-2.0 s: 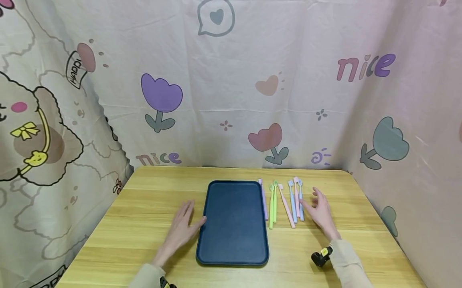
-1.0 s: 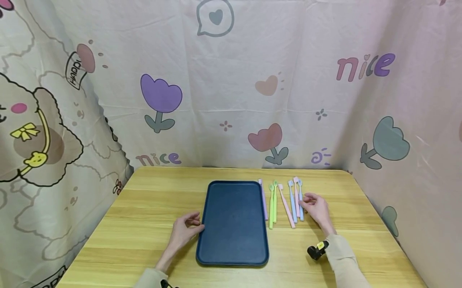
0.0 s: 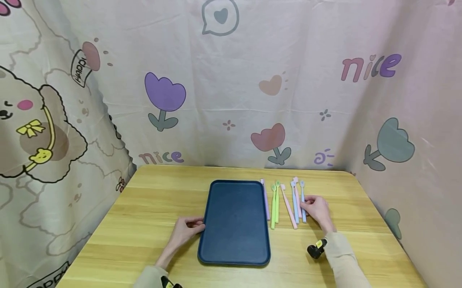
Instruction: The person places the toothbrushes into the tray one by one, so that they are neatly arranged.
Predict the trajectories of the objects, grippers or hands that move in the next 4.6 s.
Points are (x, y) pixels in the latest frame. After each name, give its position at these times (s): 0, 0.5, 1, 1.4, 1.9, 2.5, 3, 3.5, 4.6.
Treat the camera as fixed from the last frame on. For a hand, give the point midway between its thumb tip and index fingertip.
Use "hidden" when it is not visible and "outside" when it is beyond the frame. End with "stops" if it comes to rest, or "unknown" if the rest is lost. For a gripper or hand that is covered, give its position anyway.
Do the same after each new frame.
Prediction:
light blue toothbrush: (303, 202) (303, 202) (304, 202) (305, 201) (302, 197) (287, 194) (268, 195) (247, 200) (222, 211)
right hand: (299, 204) (299, 204) (300, 205) (302, 203) (300, 199) (283, 197) (263, 199) (242, 203) (215, 215)

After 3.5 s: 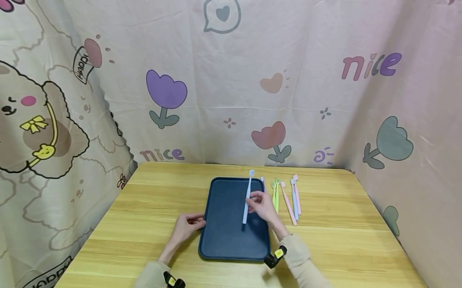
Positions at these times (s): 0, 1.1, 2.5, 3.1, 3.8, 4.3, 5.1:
light blue toothbrush: (248, 197) (222, 208) (218, 209) stops
right hand: (243, 200) (216, 212) (212, 213) (210, 213) (210, 213) (210, 213) (215, 210)

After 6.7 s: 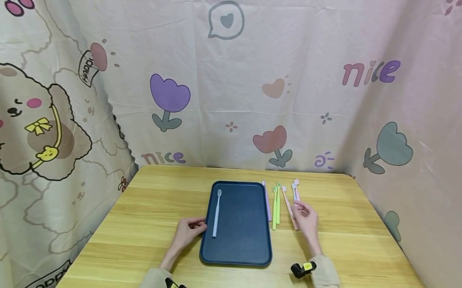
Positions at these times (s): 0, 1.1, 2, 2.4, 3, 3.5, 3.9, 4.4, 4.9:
pink toothbrush: (298, 198) (299, 199) (302, 203) (303, 206) (304, 207) (304, 209) stops
right hand: (290, 206) (299, 209) (300, 212) (300, 214) (303, 209) (303, 211) (300, 213) stops

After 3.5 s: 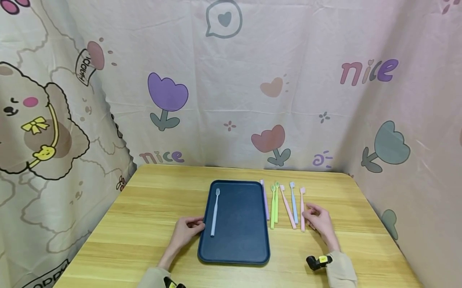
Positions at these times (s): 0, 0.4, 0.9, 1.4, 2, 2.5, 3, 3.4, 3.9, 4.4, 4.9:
pink toothbrush: (302, 208) (303, 209) (303, 209) (303, 210) (305, 209) (307, 206) (301, 201) (287, 200) (271, 201) (257, 204) (244, 204)
right hand: (302, 210) (298, 211) (298, 213) (300, 214) (302, 213) (303, 209) (296, 202) (282, 204) (266, 207) (251, 209) (238, 209)

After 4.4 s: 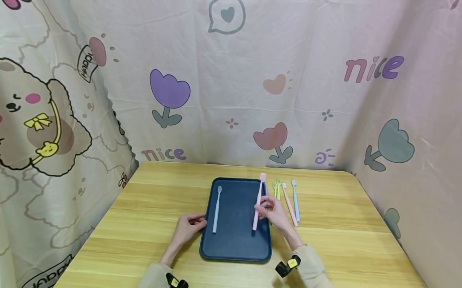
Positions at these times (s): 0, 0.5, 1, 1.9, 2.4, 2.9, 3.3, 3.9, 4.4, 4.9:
pink toothbrush: (258, 202) (246, 202) (236, 204) (227, 208) stops
right hand: (252, 206) (240, 206) (229, 208) (220, 212) stops

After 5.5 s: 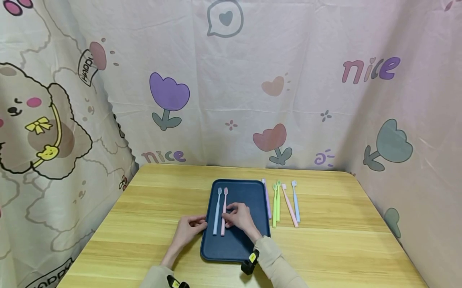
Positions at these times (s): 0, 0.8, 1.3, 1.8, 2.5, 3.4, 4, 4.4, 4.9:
right hand: (218, 214) (218, 214) (218, 214) (220, 212) (240, 206) (297, 205) (296, 208) stops

